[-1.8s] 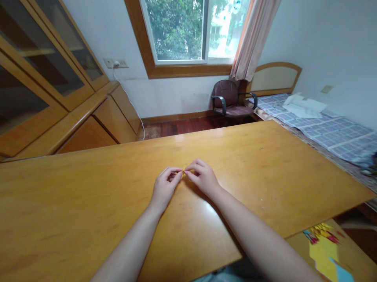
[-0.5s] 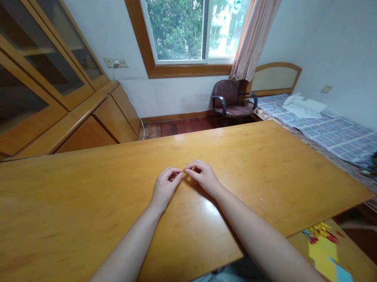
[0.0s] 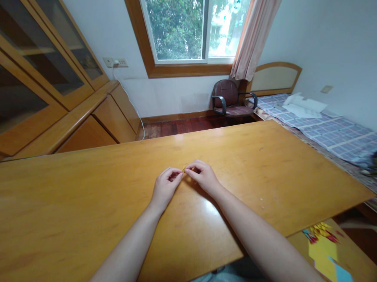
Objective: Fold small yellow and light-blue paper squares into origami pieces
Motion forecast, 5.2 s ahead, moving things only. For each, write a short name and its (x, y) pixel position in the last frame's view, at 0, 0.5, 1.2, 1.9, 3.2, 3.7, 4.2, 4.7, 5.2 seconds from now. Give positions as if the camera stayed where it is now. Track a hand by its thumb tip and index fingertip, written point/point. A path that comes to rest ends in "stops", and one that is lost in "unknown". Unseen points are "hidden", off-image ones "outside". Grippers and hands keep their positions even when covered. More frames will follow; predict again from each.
left hand: (182, 174)/(182, 175) (182, 173)/(182, 175) (180, 173)/(181, 174) (181, 172)/(180, 171) (180, 173)/(181, 174) (176, 169)/(176, 170) (178, 170)/(178, 171) (172, 168)/(171, 166) (157, 165)/(157, 166)
right hand: (186, 171)/(186, 173) (186, 170)/(185, 171) (186, 170)/(186, 171) (187, 171)/(186, 172) (188, 170)/(186, 172) (189, 168)/(188, 167) (189, 167)/(188, 168) stops

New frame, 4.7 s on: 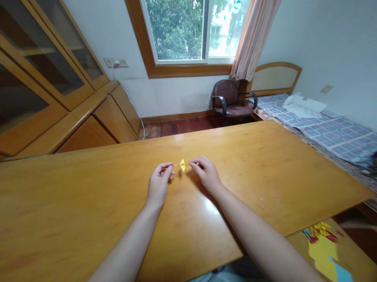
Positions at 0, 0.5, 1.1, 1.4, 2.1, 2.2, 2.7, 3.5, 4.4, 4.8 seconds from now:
small yellow origami crane: (183, 164) (183, 165) (183, 165) (184, 165) (185, 165) (185, 165) (188, 173) stops
left hand: (172, 167)/(172, 166) (158, 165)/(157, 166) (156, 166)/(156, 167) (161, 165)/(162, 166) (170, 168)/(171, 168) (171, 168)/(173, 169) (173, 169)/(176, 170) (178, 172)/(180, 173) (185, 177)/(185, 176) (183, 176)/(184, 176)
right hand: (191, 164)/(190, 166) (192, 165)/(190, 167) (192, 164)/(190, 166) (192, 163)/(191, 166) (194, 163)/(192, 166) (194, 163)/(192, 166) (197, 171)/(196, 174) (198, 170)/(196, 172) (197, 171)/(195, 173) (196, 172)/(194, 175)

